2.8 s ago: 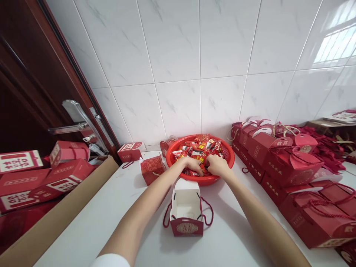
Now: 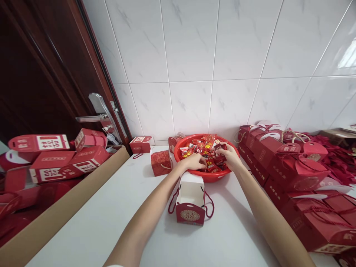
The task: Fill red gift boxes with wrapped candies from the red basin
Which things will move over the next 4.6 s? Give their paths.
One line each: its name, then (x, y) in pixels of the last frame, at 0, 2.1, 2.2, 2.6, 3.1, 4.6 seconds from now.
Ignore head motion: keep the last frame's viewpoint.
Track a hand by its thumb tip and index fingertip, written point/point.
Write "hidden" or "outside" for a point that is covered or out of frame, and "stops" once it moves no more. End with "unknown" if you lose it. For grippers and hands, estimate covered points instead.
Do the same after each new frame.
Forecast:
handful of dark red wrapped candies: (220, 152) (238, 145) (236, 146) (234, 159) (234, 160) (232, 164)
right hand: (215, 151)/(218, 147) (232, 144)/(236, 140) (232, 145)/(235, 140) (229, 160)/(230, 153) (228, 161)/(230, 155) (226, 161)/(229, 157)

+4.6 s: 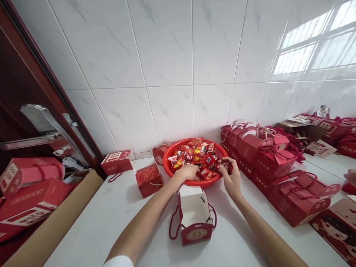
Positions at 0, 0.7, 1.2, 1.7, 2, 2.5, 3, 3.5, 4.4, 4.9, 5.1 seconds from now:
handful of dark red wrapped candies: (226, 166) (225, 168) (223, 166) (212, 154) (210, 155) (211, 155) stops
left hand: (196, 181)/(198, 179) (198, 182)/(196, 180) (196, 180)/(197, 180) (196, 162)/(193, 164) (196, 160)/(195, 158) (200, 160)/(198, 156) (197, 164)/(200, 155) (199, 159)/(199, 163) (196, 164)/(202, 161) (198, 183)/(202, 180) (198, 182)/(200, 180)
right hand: (220, 165)/(222, 160) (221, 165)/(223, 162) (218, 163)/(219, 159) (207, 155)/(208, 151) (203, 156)/(206, 155) (203, 158)/(205, 153) (204, 159)/(205, 154) (203, 156)/(205, 153) (204, 157)/(206, 151) stops

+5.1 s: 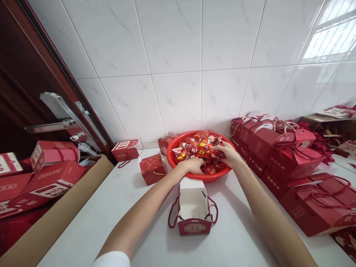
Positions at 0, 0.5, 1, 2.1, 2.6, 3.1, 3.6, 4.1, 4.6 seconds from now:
red and white wrapped candy: hidden hidden hidden hidden hidden hidden (198, 163) (194, 154) (194, 154)
left hand: (201, 175)/(204, 173) (204, 166)/(210, 160) (201, 152)/(203, 147) (193, 149)/(197, 143) (188, 173)/(191, 170) (195, 173)/(195, 167) (198, 159)/(196, 152) (189, 151)/(190, 143) (191, 152)/(194, 147)

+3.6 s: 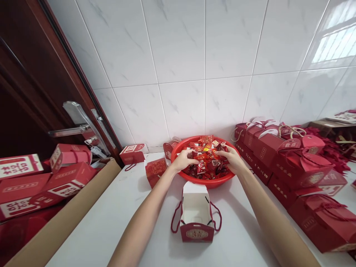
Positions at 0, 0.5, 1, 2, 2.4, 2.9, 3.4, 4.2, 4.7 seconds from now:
handful of dark red wrapped candies: (221, 153) (221, 153) (219, 152) (215, 157) (214, 157) (215, 158) (218, 156) (218, 155) (219, 159)
red and white wrapped candy: (201, 166) (197, 158) (197, 157) (201, 160) (202, 162) (202, 163) (204, 158) (204, 171) (204, 171)
left hand: (201, 162)/(200, 155) (193, 154)/(194, 146) (194, 155)/(197, 151) (200, 158)/(199, 151) (205, 161)/(204, 158) (205, 161)/(202, 161) (205, 157)/(203, 155) (205, 169)/(203, 164) (191, 159)/(195, 162)
right hand: (213, 151)/(215, 146) (213, 151)/(215, 146) (211, 151)/(214, 148) (205, 162)/(207, 160) (205, 161)/(206, 160) (204, 161)/(207, 163) (207, 156)/(210, 158) (211, 151)/(211, 149) (213, 154)/(211, 149)

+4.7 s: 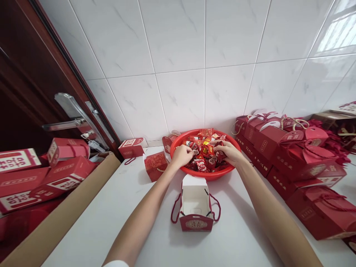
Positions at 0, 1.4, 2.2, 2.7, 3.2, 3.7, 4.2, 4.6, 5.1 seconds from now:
left hand: (190, 153)/(194, 156) (199, 171)/(198, 171) (196, 168)/(201, 164) (198, 159)/(204, 144) (198, 156)/(201, 142) (199, 150)/(198, 146) (199, 152)/(201, 147) (201, 155)/(204, 147) (202, 155)/(203, 144)
right hand: (213, 149)/(211, 143) (215, 138)/(220, 139) (213, 144)/(218, 140) (212, 144)/(214, 140) (209, 145)/(212, 141) (209, 146)/(212, 143) (208, 146)/(209, 145) (208, 150)/(208, 145) (207, 152)/(207, 146)

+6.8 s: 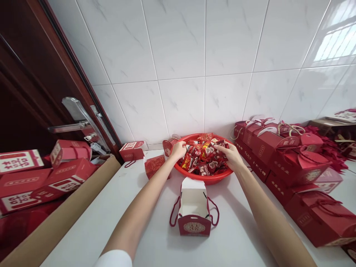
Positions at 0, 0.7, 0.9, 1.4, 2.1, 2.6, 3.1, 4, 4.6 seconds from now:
bright red candy packet: hidden hidden hidden hidden (194, 152) (197, 153) (198, 152) (205, 167) (205, 167)

